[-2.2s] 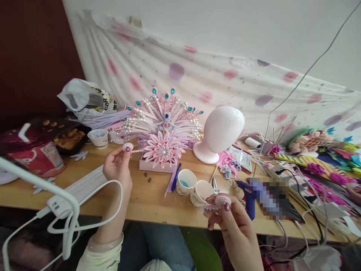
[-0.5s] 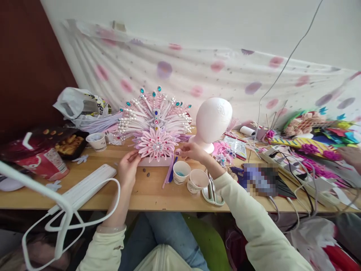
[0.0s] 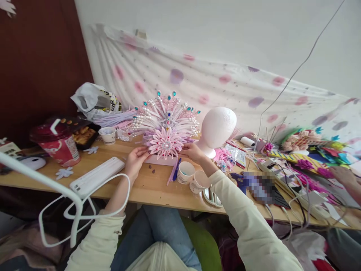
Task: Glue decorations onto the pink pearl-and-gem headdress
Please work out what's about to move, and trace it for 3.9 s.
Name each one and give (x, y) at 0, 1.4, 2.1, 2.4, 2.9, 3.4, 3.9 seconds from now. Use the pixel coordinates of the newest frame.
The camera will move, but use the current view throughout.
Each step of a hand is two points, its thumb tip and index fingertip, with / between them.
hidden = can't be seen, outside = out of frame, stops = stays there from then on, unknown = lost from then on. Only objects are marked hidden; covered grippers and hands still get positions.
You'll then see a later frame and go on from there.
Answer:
pink pipe-cleaner ornament with gem and stem: (147, 151) (143, 150) (147, 149) (136, 150) (144, 147) stops
left hand: (152, 152)/(146, 149) (146, 152)/(143, 148) (149, 150)/(145, 148) (137, 151)/(134, 149) (145, 148)/(143, 146) (151, 150)/(147, 148) (147, 151)/(143, 147)
right hand: (174, 153)/(179, 150) (181, 153)/(185, 149) (181, 152)/(184, 149) (187, 157)/(191, 152) (185, 154)/(189, 149) stops

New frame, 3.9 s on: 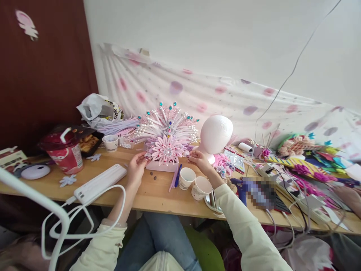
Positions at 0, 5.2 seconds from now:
pink pipe-cleaner ornament with gem and stem: (147, 156) (147, 179)
pink pipe-cleaner ornament with gem and stem: (188, 154) (288, 180)
left hand: (149, 157)/(146, 154) (146, 175)/(144, 175)
right hand: (187, 158)/(189, 155) (276, 176)/(283, 175)

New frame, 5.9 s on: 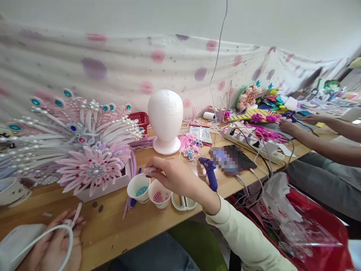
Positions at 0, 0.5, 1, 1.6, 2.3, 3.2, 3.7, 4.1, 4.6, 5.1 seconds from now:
pink pipe-cleaner ornament with gem and stem: (149, 170) (141, 157) (138, 153) (134, 151) (126, 157) (128, 159) (128, 161) (129, 164) (129, 167) (127, 164)
right hand: (152, 173)/(148, 173) (143, 160)/(136, 159) (139, 156)/(137, 153) (138, 154)/(134, 154) (121, 164)/(129, 158) (124, 167)/(132, 160) (125, 170)/(131, 165) (124, 173)/(130, 169) (122, 177)/(129, 173) (121, 172)/(127, 170)

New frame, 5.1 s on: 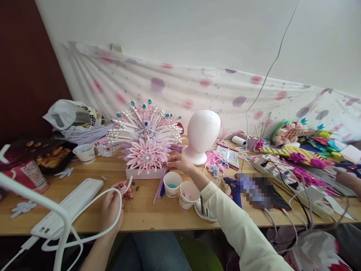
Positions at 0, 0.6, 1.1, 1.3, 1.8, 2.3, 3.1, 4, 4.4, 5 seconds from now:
pink pipe-cleaner ornament with gem and stem: (125, 188) (125, 189) (125, 189) (125, 190) (125, 189) (126, 190) (126, 190) (126, 190) (126, 190) (116, 170)
left hand: (129, 187)/(124, 184) (129, 187)/(124, 184) (130, 188)/(124, 184) (130, 188)/(124, 184) (130, 187)/(124, 184) (131, 188)/(125, 184) (131, 189)/(125, 184) (130, 187)/(125, 184) (131, 186)/(125, 184) (124, 167)/(119, 167)

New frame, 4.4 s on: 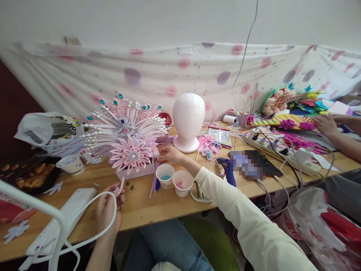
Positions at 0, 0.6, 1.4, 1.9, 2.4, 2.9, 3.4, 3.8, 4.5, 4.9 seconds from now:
pink pipe-cleaner ornament with gem and stem: (118, 192) (103, 176) (110, 169) (118, 170) (119, 170) (120, 168) (115, 168) (115, 169) (119, 169) (122, 169)
left hand: (122, 188)/(117, 186) (110, 171)/(107, 171) (124, 164)/(119, 164) (123, 167)/(116, 168) (125, 167)/(117, 169) (124, 172)/(115, 170) (121, 170)/(112, 169) (120, 172)/(110, 171) (124, 167)/(117, 169) (125, 167)/(117, 170)

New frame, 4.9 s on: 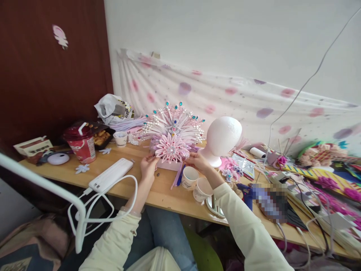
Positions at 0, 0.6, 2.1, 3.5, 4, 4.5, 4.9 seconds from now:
pink pipe-cleaner ornament with gem and stem: (157, 157) (151, 164) (173, 182) (176, 185) stops
pink pipe-cleaner ornament with gem and stem: (187, 155) (202, 162) (209, 172) stops
blue hot glue gun: (247, 192) (247, 192) (230, 205) (225, 210) (224, 211) (222, 204) (222, 205)
left hand: (161, 156)/(153, 156) (156, 167)/(150, 162) (174, 182)/(169, 181) (176, 184)/(172, 183) stops
right hand: (181, 160)/(183, 157) (199, 168)/(201, 166) (221, 202)/(215, 209) (214, 212)/(216, 209) (214, 213)/(217, 207) (217, 203)/(211, 202) (214, 206)/(210, 204)

